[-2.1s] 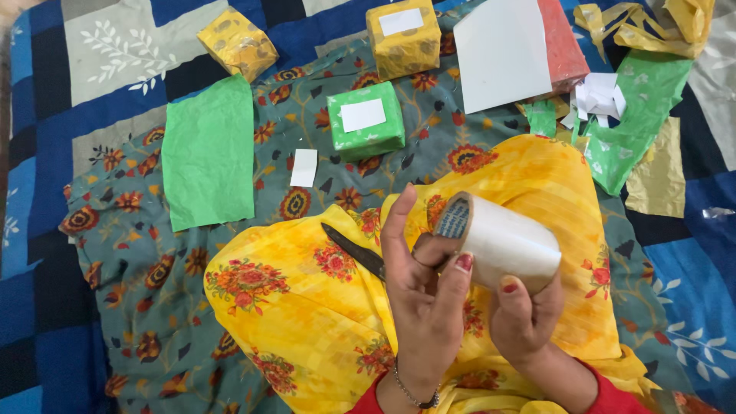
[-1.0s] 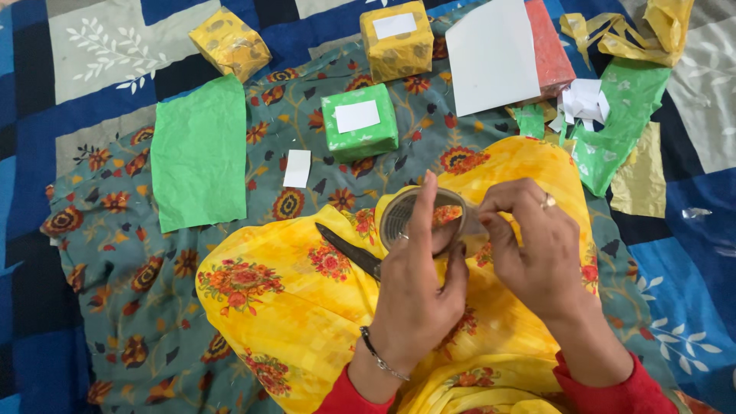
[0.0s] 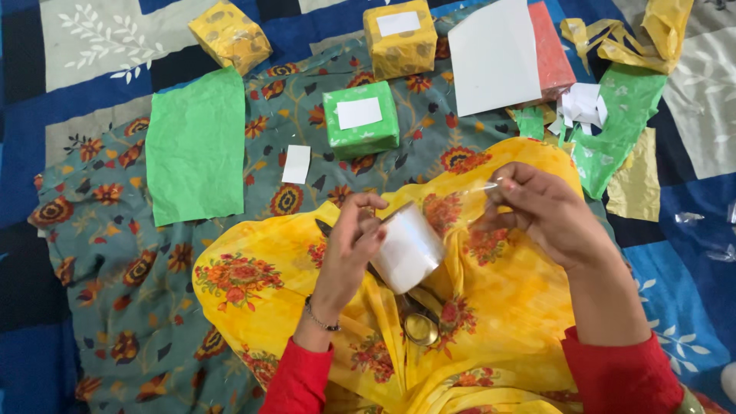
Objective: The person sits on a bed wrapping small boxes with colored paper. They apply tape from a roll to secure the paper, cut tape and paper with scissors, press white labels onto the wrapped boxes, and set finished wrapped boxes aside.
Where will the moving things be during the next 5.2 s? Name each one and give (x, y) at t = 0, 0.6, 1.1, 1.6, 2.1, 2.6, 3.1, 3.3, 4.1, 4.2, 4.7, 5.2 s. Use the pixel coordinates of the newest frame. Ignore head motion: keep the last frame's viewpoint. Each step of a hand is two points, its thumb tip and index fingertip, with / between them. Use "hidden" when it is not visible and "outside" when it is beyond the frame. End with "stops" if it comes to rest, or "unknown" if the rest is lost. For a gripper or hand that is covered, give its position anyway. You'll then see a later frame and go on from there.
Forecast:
roll of clear tape: (404, 247) (438, 216) (439, 209) (446, 216) (443, 208) (378, 195) (306, 131) (308, 129) (323, 129) stops
left hand: (387, 230)/(383, 203) (456, 247)/(437, 208) (452, 220)/(442, 199) (444, 209)/(450, 202) (404, 211)/(379, 195) (382, 206)/(377, 192) (318, 116)/(308, 114) (323, 116)/(309, 110) (340, 114)/(326, 106) (340, 117)/(326, 109) (343, 118)/(330, 109) (343, 106)/(329, 113)
right hand: (509, 184)/(501, 192) (518, 189)/(503, 192) (486, 207)/(486, 185) (446, 218)/(427, 184) (457, 193)/(451, 182) (427, 129)/(423, 122) (399, 98)/(397, 102) (398, 104)/(400, 103) (403, 114)/(411, 112) (403, 112)/(420, 115) (368, 136)/(378, 97) (444, 85)/(418, 82)

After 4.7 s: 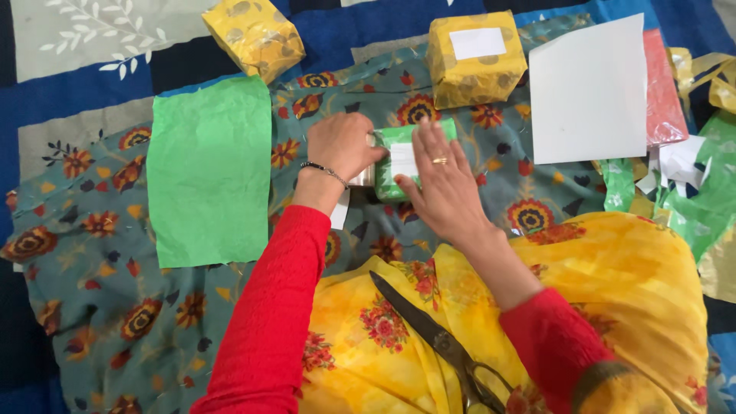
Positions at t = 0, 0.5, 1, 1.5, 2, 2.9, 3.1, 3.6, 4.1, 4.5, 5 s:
roll of clear tape: (362, 168) (361, 168) (363, 163) (370, 164) (368, 167) (361, 175) (365, 179) (357, 185) (358, 179) stops
large metal scissors: (443, 343) (443, 343) (443, 343) (444, 328) (497, 263) (398, 122) (399, 132) (406, 132) (430, 230) (421, 270) (412, 249)
green wrapped box with white label: (408, 160) (408, 160) (408, 160) (408, 160) (408, 160) (411, 167) (413, 169) (410, 173) (404, 178) stops
left hand: (384, 154)/(368, 140) (384, 139)/(365, 144) (379, 135)/(359, 137) (382, 145)/(365, 145) (373, 138)/(366, 145) (367, 143)/(358, 145) (371, 143)/(357, 142) (363, 153)/(347, 138) (357, 139)/(348, 139) (353, 136)/(352, 135) (357, 135)/(351, 133)
right hand: (415, 179)/(430, 134) (503, 120)/(466, 108) (494, 179)/(491, 164) (474, 401)/(484, 375) (513, 320)/(513, 341) (418, 179)/(425, 162) (420, 182)/(426, 166) (421, 184)/(425, 167) (448, 269)/(434, 283) (443, 295)/(424, 315) (434, 263)/(414, 286)

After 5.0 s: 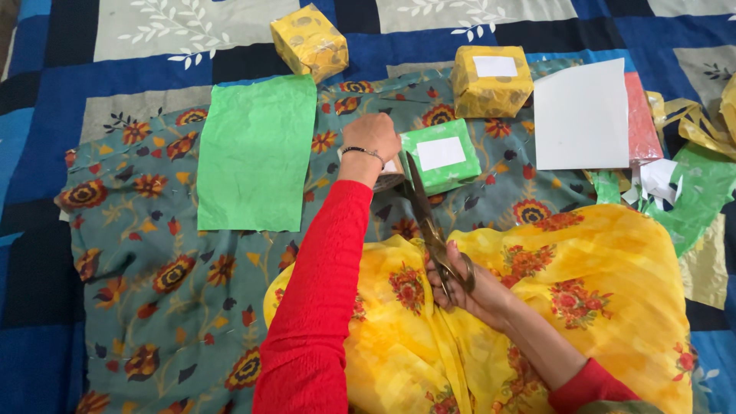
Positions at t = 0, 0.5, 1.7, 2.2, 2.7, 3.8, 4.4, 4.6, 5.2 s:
roll of clear tape: (389, 170) (389, 170) (347, 150) (351, 162) (351, 162) (314, 121) (304, 122) (304, 123) (325, 141)
large metal scissors: (431, 233) (429, 220) (500, 226) (492, 341) stops
green wrapped box with white label: (440, 156) (440, 156) (440, 156) (440, 156) (420, 175) (415, 69) stops
yellow dotted wrapped box: (309, 43) (309, 43) (309, 43) (309, 43) (309, 43) (309, 43) (303, 48) (342, 63) (449, 191)
left hand: (391, 134)/(384, 133) (394, 135)/(383, 134) (351, 113)/(336, 129) (338, 149)/(333, 150) (343, 156)/(340, 157) (307, 134)/(304, 131) (298, 131)/(296, 126) (292, 131)/(295, 128) (307, 139)/(292, 126)
right hand: (454, 242)/(431, 265) (450, 235)/(430, 257) (512, 284)/(505, 277) (424, 177)/(466, 145) (386, 177)/(441, 149) (333, 71)/(361, 27) (304, 74)/(328, 32) (367, 105)/(370, 49) (395, 210)/(382, 186)

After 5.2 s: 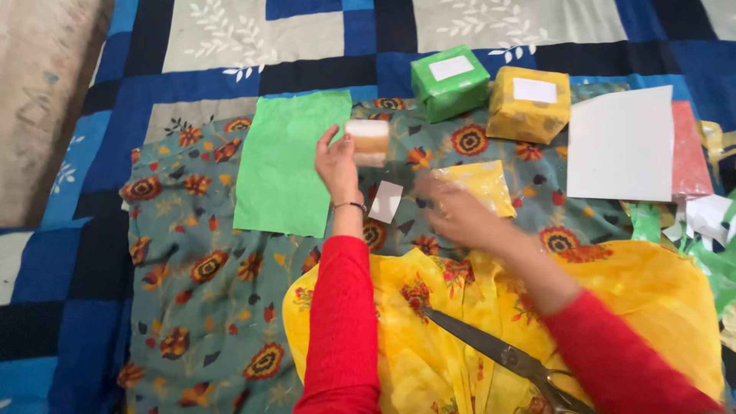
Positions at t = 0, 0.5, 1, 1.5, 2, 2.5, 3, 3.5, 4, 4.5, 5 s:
roll of clear tape: (366, 143) (366, 134) (397, 144) (427, 143) (490, 144) (446, 144) (423, 150) (395, 149) (406, 154) (413, 151) (374, 143)
yellow dotted wrapped box: (477, 191) (477, 191) (477, 191) (477, 191) (477, 191) (477, 191) (477, 191) (477, 191) (477, 191) (477, 191) (499, 154)
small white paper label: (385, 201) (400, 222) (542, 192) (619, 181) (562, 230) stops
larger white paper label: hidden hidden hidden hidden (686, 212) (643, 162) (480, 192) (490, 189) (492, 188) (558, 173) (573, 185)
left hand: (349, 139)/(337, 127) (350, 134)/(340, 126) (368, 143)/(373, 143) (408, 156)/(410, 151) (464, 154)/(466, 156) (419, 154)/(422, 150) (402, 158)/(408, 158) (373, 155)/(376, 149) (382, 158)/(389, 159) (388, 155)/(396, 157) (351, 158)/(355, 149)
right hand: (428, 213)/(417, 189) (407, 232)/(415, 222) (545, 189)/(550, 175) (617, 186)/(617, 172) (696, 208)/(697, 196) (684, 160)/(686, 156) (499, 191)/(512, 191) (504, 199)/(521, 171) (510, 191)/(507, 172) (548, 185)/(567, 184) (478, 193)/(521, 173)

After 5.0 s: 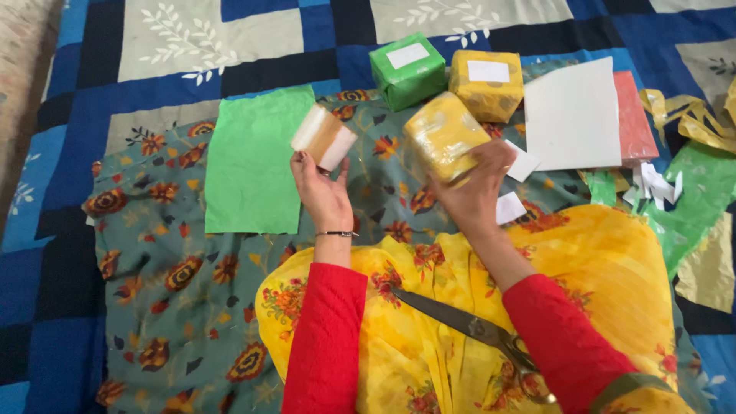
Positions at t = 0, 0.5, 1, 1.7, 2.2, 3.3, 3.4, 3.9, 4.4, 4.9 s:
roll of clear tape: (323, 138) (328, 145) (377, 119) (375, 155) (409, 187) (433, 201) (435, 203) (450, 219) (442, 213) (409, 206)
yellow dotted wrapped box: (446, 138) (407, 179) (426, 176) (439, 165) stops
larger white paper label: (521, 162) (521, 162) (521, 162) (466, 146) (439, 166) stops
left hand: (301, 155)/(305, 146) (312, 162)/(314, 156) (370, 144)/(369, 134) (347, 161)/(356, 157) (402, 172)/(399, 167) (441, 184)/(437, 177) (443, 188)/(438, 179) (458, 225)/(449, 213) (450, 211)/(435, 204) (423, 192)/(419, 193)
right hand: (430, 177)/(466, 154) (440, 174)/(462, 146) (441, 196)/(460, 175) (483, 143)/(478, 134) (449, 155)/(439, 151) (466, 183)/(468, 181) (469, 183)/(470, 180) (485, 191)/(487, 187) (510, 167)/(510, 163) (513, 153)/(514, 149)

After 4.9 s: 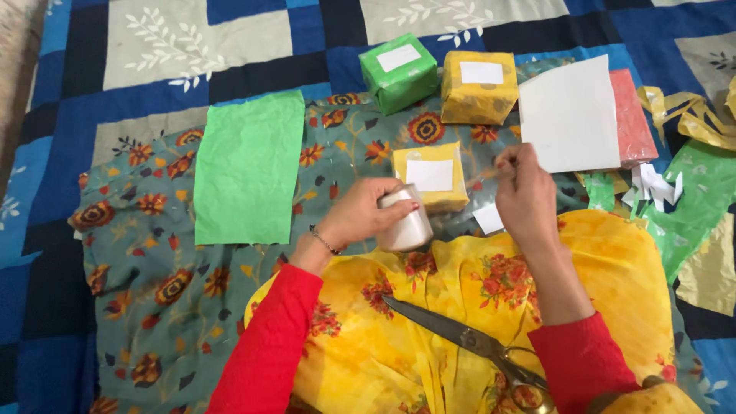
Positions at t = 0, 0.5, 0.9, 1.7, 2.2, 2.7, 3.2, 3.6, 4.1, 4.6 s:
roll of clear tape: (403, 219) (368, 178) (374, 185) (392, 197) (404, 214) (396, 223) (388, 230) (383, 248) (354, 253) (357, 253)
larger white paper label: (429, 175) (429, 175) (429, 175) (436, 177) (441, 192) (437, 199) (434, 200) (437, 219) (421, 216) (434, 174)
left hand: (417, 204)/(413, 205) (399, 168)/(378, 158) (405, 171)/(373, 173) (424, 185)/(394, 185) (437, 206)/(417, 194) (429, 218)/(409, 203) (422, 226)/(400, 214) (418, 245)/(416, 223) (383, 247)/(390, 237) (386, 248)/(385, 240)
right hand: (509, 162)/(510, 158) (487, 165)/(486, 167) (499, 159)/(497, 158) (504, 188)/(504, 187) (508, 198)/(507, 198) (507, 199)/(505, 197) (518, 233)/(518, 229) (486, 194)/(487, 212) (427, 221)/(441, 227) (446, 178)/(453, 156)

